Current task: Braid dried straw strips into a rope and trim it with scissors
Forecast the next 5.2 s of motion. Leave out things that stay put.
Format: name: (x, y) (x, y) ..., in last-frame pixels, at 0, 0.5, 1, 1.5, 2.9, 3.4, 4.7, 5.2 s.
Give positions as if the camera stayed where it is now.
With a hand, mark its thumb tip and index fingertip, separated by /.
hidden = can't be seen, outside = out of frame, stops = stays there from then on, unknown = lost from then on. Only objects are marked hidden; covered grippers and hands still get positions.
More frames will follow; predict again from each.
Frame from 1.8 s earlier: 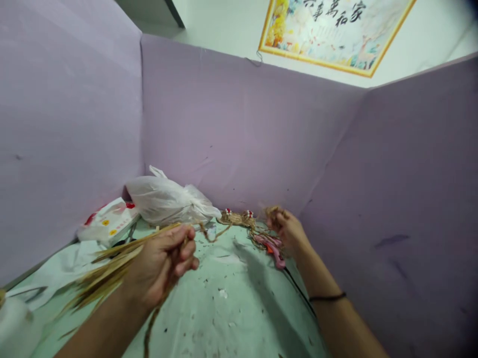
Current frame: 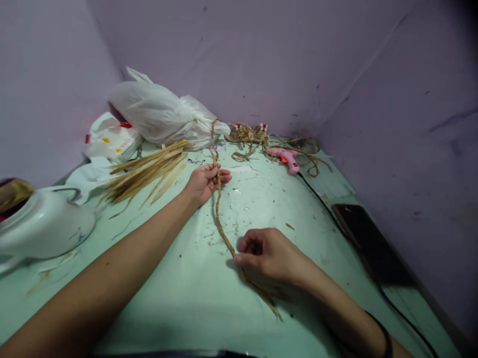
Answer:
braided straw rope: (217, 204) (231, 198) (225, 187) (228, 189) (239, 187) (234, 189) (229, 193) (234, 183)
bundle of dried straw strips: (146, 170) (146, 170) (146, 170) (146, 170) (146, 170) (146, 170) (153, 154) (151, 155)
black-handled scissors: hidden hidden hidden hidden (111, 163) hidden (156, 178) (176, 211)
left hand: (218, 171)/(219, 167) (208, 162)/(222, 168) (237, 204)/(231, 214) (239, 209)/(232, 218) unknown
right hand: (234, 259)/(239, 257) (237, 237)/(241, 238) (241, 222)/(236, 236) (233, 248)/(240, 250) (240, 220)/(241, 223) (238, 219)/(240, 225) (235, 222)/(238, 228) (251, 196)/(251, 192)

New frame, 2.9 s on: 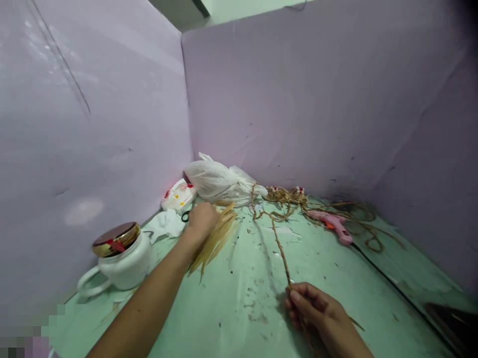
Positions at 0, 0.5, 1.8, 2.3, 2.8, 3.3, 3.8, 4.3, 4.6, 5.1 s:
braided straw rope: (281, 249) (275, 250) (269, 253) (274, 242) stops
bundle of dried straw strips: (215, 235) (215, 235) (211, 209) (207, 207) (205, 215) (215, 206) (228, 191) hidden hidden hidden
black-handled scissors: (186, 216) hidden (207, 229) (218, 264) stops
white plastic bag: (220, 183) (220, 183) (220, 183) (220, 183) (215, 178) (221, 167) (225, 163) (217, 185) (217, 185) (220, 180)
white tissue sheet: (164, 225) (164, 225) (164, 225) (164, 225) (164, 225) (164, 225) (178, 228) (183, 227) stops
right hand: (287, 291)/(288, 296) (285, 290)/(287, 299) (282, 293)/(285, 303) (297, 263)/(296, 259) (221, 194)/(224, 179) (235, 166)/(233, 163) (239, 162)/(235, 159) (223, 202)/(222, 201) (235, 201)/(235, 199) (244, 195)/(242, 193)

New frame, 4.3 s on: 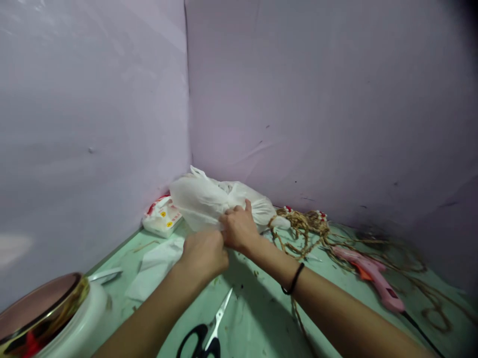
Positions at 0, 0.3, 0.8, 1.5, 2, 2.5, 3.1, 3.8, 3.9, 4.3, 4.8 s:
braided straw rope: (291, 298) (291, 298) (291, 298) (328, 351) outside outside outside outside outside outside outside
black-handled scissors: (211, 330) (211, 330) (211, 330) (214, 317) (234, 326) (289, 327) (276, 328) (271, 320) (282, 339) (272, 322) outside
left hand: (225, 252)/(220, 249) (220, 238)/(222, 229) (223, 235)/(222, 228) (198, 350)/(206, 333) outside/(242, 312) outside/(300, 339) outside/(283, 337) outside/(281, 329) outside/(292, 346) outside/(284, 333) outside
right hand: (225, 229)/(223, 225) (240, 227)/(240, 222) (255, 224)/(252, 218) outside outside outside outside unknown

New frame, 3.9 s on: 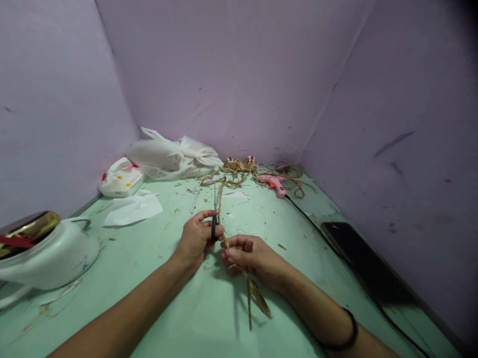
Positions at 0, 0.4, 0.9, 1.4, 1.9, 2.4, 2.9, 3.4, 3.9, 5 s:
braided straw rope: (223, 236) (222, 232) (242, 218) (242, 213) (244, 213) (241, 212) (242, 211) (234, 214) (234, 216) (238, 218)
black-handled scissors: (214, 219) (210, 215) (221, 227) (229, 232) (229, 233) (227, 229) (227, 226) (226, 229) (225, 232) (219, 219)
left hand: (226, 227)/(216, 214) (221, 220)/(213, 212) (230, 237)/(224, 227) (220, 246)/(230, 220) (216, 248)/(233, 227) (218, 242)/(233, 232) (220, 241)/(227, 219) (216, 244)/(227, 219) (211, 246)/(229, 225) (221, 233)/(218, 223)
right hand: (228, 253)/(225, 249) (228, 258)/(233, 256) (240, 231)/(241, 227) (242, 233)/(239, 228) (243, 233)/(241, 234) (242, 233)/(240, 228) (248, 223)/(244, 227) (244, 230)/(235, 226) (246, 232)/(237, 236) (244, 229)/(241, 228)

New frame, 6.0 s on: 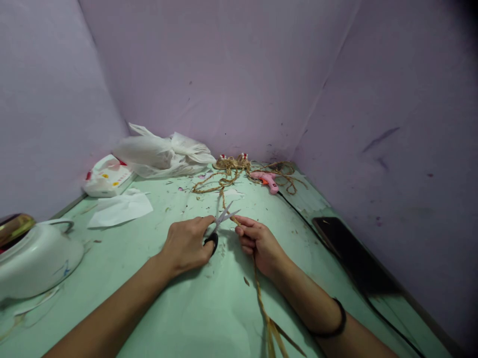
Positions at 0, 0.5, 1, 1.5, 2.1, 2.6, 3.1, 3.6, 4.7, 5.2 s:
braided straw rope: (232, 219) (231, 219) (231, 221) (229, 218) (225, 226) (227, 215) (226, 216) (225, 224) (206, 230) (201, 230)
black-handled scissors: (216, 226) (217, 227) (217, 226) (206, 212) (210, 217) (219, 229) (218, 231) (206, 213) (189, 199) (180, 198)
left hand: (209, 238)/(216, 223) (210, 241)/(217, 218) (204, 241)/(219, 219) (212, 226)/(209, 216) (214, 231)/(214, 218) (210, 243)/(219, 219) (205, 247)/(220, 223) (215, 226)/(213, 216) (203, 209)/(195, 197) (192, 204)/(187, 192)
right hand: (239, 232)/(234, 219) (239, 231)/(233, 220) (238, 231)/(231, 219) (237, 230)/(230, 219) (236, 237)/(224, 227) (236, 227)/(232, 230) (235, 229)/(233, 233) (236, 226)/(226, 228) (211, 262)/(212, 260) (214, 284)/(209, 265)

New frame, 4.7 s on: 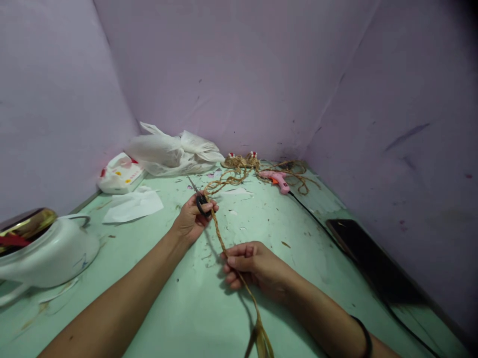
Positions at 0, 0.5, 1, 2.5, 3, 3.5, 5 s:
braided straw rope: (217, 229) (212, 229) (216, 230) (230, 229) (233, 231) (241, 223) (240, 215)
black-handled scissors: (199, 197) (191, 196) (192, 197) (213, 212) (216, 213) (214, 206) (229, 231)
left hand: (213, 207)/(205, 196) (203, 202)/(197, 190) (205, 205)/(199, 193) (229, 219)/(218, 209) (232, 222)/(221, 211) (230, 212)/(219, 205) (217, 245)/(230, 223)
right hand: (223, 261)/(223, 259) (227, 283)/(221, 264) (230, 285)/(232, 277) (229, 247)/(238, 240) (232, 242)/(236, 233) (239, 231)/(243, 231) (244, 236)/(241, 227)

